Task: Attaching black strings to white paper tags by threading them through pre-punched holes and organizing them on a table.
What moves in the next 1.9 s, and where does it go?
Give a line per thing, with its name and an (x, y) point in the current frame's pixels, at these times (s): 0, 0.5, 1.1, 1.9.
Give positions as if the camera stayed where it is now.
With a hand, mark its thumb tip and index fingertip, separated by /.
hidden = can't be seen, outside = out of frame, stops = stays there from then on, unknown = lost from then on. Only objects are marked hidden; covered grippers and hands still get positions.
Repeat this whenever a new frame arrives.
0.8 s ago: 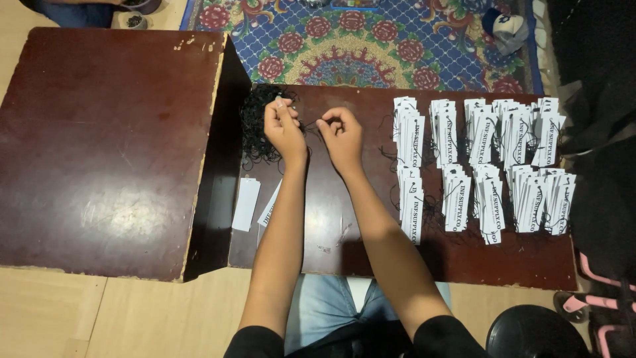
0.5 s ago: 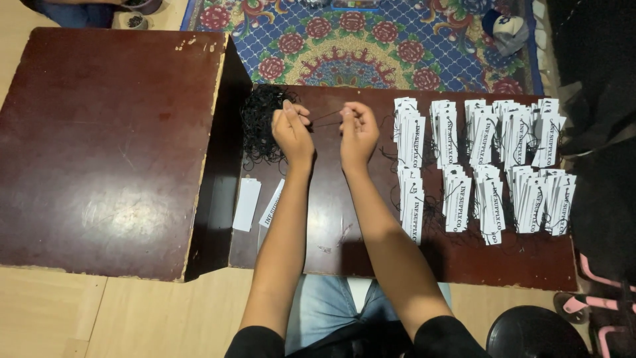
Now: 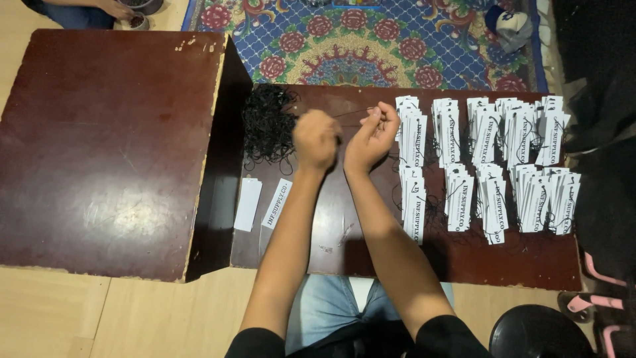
thin black string: (352, 114) (339, 117) stops
left hand: (330, 122)/(340, 130) (272, 103)/(293, 111) (323, 106)/(347, 122) (331, 108)/(335, 120)
right hand: (379, 111)/(381, 104) (385, 119)/(380, 112) (347, 122)/(337, 124) (337, 128)/(329, 138)

